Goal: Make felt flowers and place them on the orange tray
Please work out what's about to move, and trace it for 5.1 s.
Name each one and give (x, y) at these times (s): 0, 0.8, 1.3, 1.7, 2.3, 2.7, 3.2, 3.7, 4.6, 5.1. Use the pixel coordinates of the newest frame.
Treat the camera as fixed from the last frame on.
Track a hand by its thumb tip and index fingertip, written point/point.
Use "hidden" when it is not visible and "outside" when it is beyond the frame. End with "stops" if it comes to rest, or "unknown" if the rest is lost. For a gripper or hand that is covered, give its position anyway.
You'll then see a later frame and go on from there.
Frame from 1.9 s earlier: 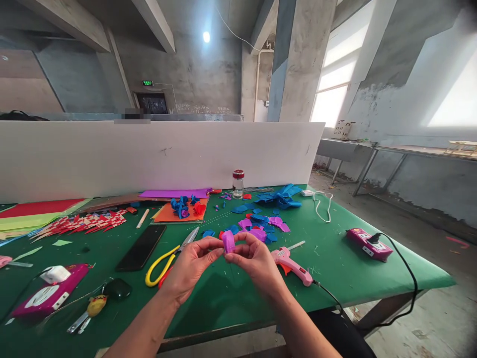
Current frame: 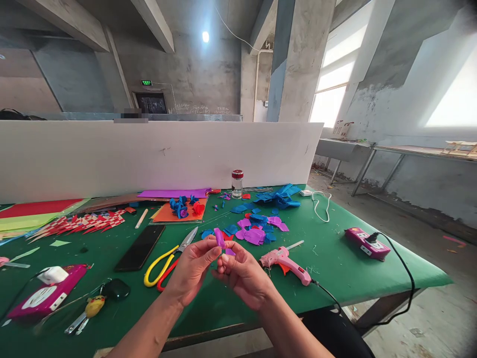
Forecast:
purple flower bud on a thin stem: (220, 240) (216, 241) (213, 245) (215, 246) (222, 257) (211, 243) (215, 240) stops
left hand: (223, 248)/(223, 254) (223, 251)/(221, 256) (227, 252)/(215, 256) (229, 257)/(215, 256) (231, 267)/(227, 249) (224, 254)/(219, 255) (223, 252)/(220, 253) stops
right hand: (223, 256)/(223, 247) (222, 258)/(222, 247) (215, 266)/(222, 261) (215, 266)/(221, 264) (221, 260)/(222, 260) (218, 262)/(220, 265) (217, 262)/(217, 262) (218, 260)/(218, 267) stops

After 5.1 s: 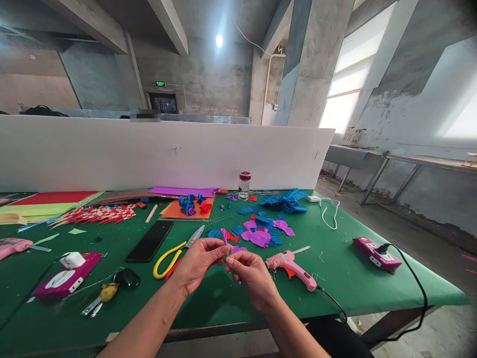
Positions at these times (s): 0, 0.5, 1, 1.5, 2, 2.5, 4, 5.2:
purple flower bud on a thin stem: (224, 237) (228, 244) (228, 246) (231, 250) (231, 248) (235, 241) (217, 227) (225, 234)
small stack of purple felt petals: hidden hidden hidden hidden hidden hidden (244, 256) (240, 265)
left hand: (231, 247)/(230, 251) (234, 264)/(235, 251) (234, 255)/(233, 259) (235, 255)/(231, 261) (237, 253)/(232, 258) (238, 252)/(235, 253) (220, 237)/(217, 240) (236, 254)/(233, 259)
right hand: (227, 258)/(227, 264) (231, 256)/(231, 259) (230, 259)/(231, 261) (231, 257)/(232, 259) (230, 258)/(232, 260) (232, 257)/(233, 260) (233, 249)/(239, 248) (236, 257)/(238, 251)

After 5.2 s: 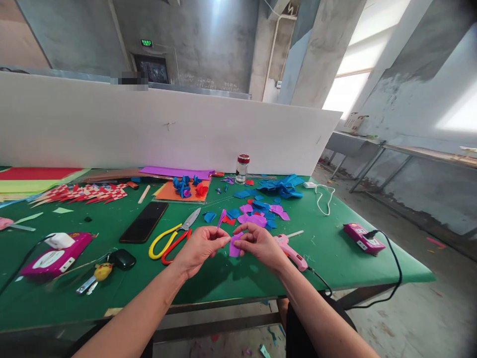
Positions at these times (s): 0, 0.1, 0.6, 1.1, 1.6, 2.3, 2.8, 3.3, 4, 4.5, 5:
purple flower bud on a thin stem: (222, 219) (223, 219) (220, 218) (208, 211) (218, 214) (234, 232) (237, 236) stops
purple felt petal: (236, 245) (236, 245) (232, 243) (224, 230) (232, 242) (238, 258) (238, 260) stops
pink hot glue gun: (289, 250) (289, 250) (289, 250) (289, 250) (289, 250) (289, 250) (283, 249) (281, 255) (269, 263) (260, 265) (258, 263)
left hand: (233, 239)/(229, 244) (233, 241)/(229, 245) (234, 239)/(229, 242) (225, 228)/(220, 232) (230, 232)/(229, 235) (240, 251)/(237, 255) (239, 254)/(237, 257) stops
right hand: (233, 242)/(235, 235) (233, 243)/(235, 235) (234, 238)/(237, 238) (242, 229)/(236, 226) (230, 240)/(234, 245) (295, 253)/(298, 250) (291, 252)/(293, 255) (286, 263)/(286, 255) (273, 270)/(280, 278) (268, 270)/(275, 283) (266, 269)/(272, 279)

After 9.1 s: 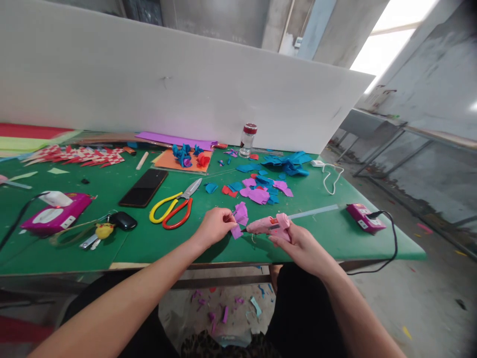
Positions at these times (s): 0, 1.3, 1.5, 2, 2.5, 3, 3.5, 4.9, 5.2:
purple flower bud on a thin stem: (238, 209) (238, 208) (236, 203) (226, 188) (228, 186) (231, 176) (234, 183) (241, 191) (241, 191)
purple felt petal: (236, 231) (238, 231) (236, 229) (230, 215) (231, 212) (254, 187) (250, 185) (248, 189) (248, 190)
pink hot glue gun: (275, 226) (283, 218) (285, 217) (274, 218) (292, 223) stops
left hand: (236, 225)/(234, 228) (238, 224)/(235, 227) (239, 221)/(233, 223) (233, 208)/(226, 210) (231, 204)/(228, 207) (227, 191)/(224, 194) (233, 198)/(230, 201) (243, 206)/(238, 204) (245, 206)/(239, 204)

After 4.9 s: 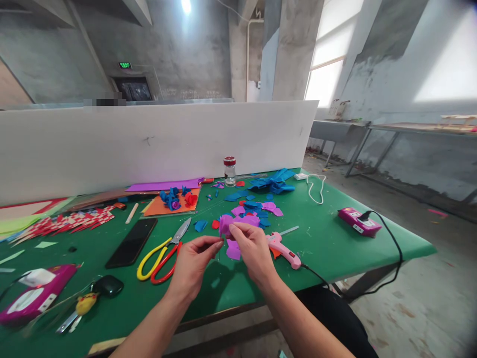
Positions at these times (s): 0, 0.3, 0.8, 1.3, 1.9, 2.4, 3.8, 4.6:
purple flower bud on a thin stem: (223, 228) (222, 228) (222, 228) (222, 229) (222, 229) (220, 229) (214, 233) (216, 233)
purple felt petal: (227, 225) (227, 226) (227, 226) (226, 227) (226, 226) (224, 227) (216, 232) (218, 231)
left hand: (226, 243)/(223, 242) (227, 244)/(224, 242) (227, 244)/(224, 242) (227, 244)/(224, 241) (226, 243)/(223, 241) (226, 243)/(225, 244) (215, 240)/(215, 239) (213, 237)/(218, 233)
right hand: (231, 226)/(226, 240) (230, 227)/(225, 240) (230, 227)/(225, 239) (230, 228)/(227, 241) (226, 229)/(220, 226) (218, 239)/(220, 225) (213, 246)/(219, 234) (215, 245)/(221, 233)

